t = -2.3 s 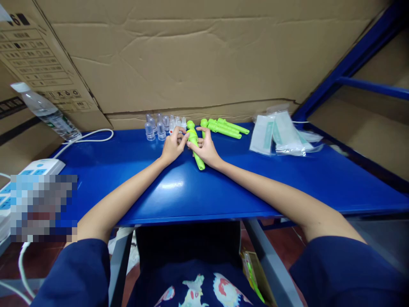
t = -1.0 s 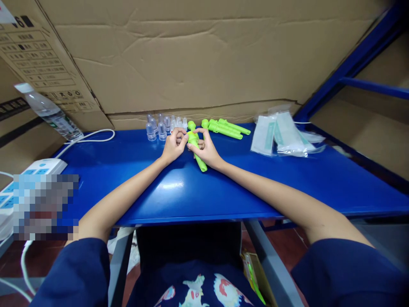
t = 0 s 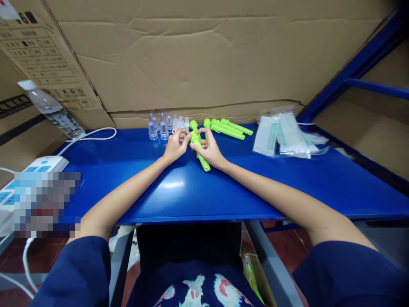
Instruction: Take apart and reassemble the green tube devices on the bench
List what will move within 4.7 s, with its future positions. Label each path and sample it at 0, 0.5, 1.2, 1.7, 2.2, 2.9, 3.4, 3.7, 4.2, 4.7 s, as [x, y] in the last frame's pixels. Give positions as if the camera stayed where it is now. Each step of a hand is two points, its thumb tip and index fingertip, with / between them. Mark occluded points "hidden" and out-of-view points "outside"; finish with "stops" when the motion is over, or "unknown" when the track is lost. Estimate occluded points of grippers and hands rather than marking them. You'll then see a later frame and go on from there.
right hand: [188, 145]/[197, 135] [188, 146]/[198, 136] [188, 146]/[198, 136] [188, 144]/[199, 135] [188, 145]/[199, 137] [188, 144]/[201, 135] [191, 140]/[202, 132] stops

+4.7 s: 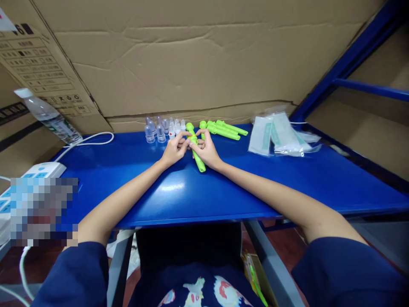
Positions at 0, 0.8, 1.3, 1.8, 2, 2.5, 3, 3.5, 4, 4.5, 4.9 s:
green tube device: [197, 153] [197, 152] [198, 151] [203, 138] [204, 137] [201, 138] [198, 137] [197, 131] stops
green tube device: [224, 133] [224, 133] [224, 133] [224, 133] [224, 133] [224, 133] [224, 133] [224, 133] [226, 133] [220, 131] [196, 141]
left hand: [192, 140]/[192, 138] [189, 137]/[186, 134] [190, 138]/[187, 134] [200, 154]/[200, 135] [200, 158]/[200, 148] [201, 157]/[201, 153] [199, 155]/[203, 152] [198, 153]/[201, 144] [187, 139]/[187, 135] [181, 144]/[174, 145] [176, 137]/[173, 142]
right hand: [187, 143]/[196, 137] [188, 141]/[196, 135] [190, 142]/[193, 135] [196, 135]/[204, 121] [199, 131]/[212, 119] [196, 137]/[204, 124] [202, 139]/[196, 132] [221, 131]/[218, 129] [221, 138]/[224, 134] [216, 132]/[220, 130] [193, 143]/[195, 137]

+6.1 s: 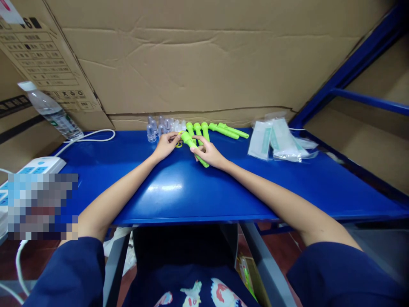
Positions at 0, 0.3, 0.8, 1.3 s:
green tube device: [195, 149] [198, 150] [204, 160] [202, 160]
small yellow ring: [180, 134] [183, 135] [188, 140] [188, 142]
left hand: [184, 135]/[185, 135] [186, 136]/[187, 137] [190, 144]/[191, 141] [190, 143]/[190, 143]

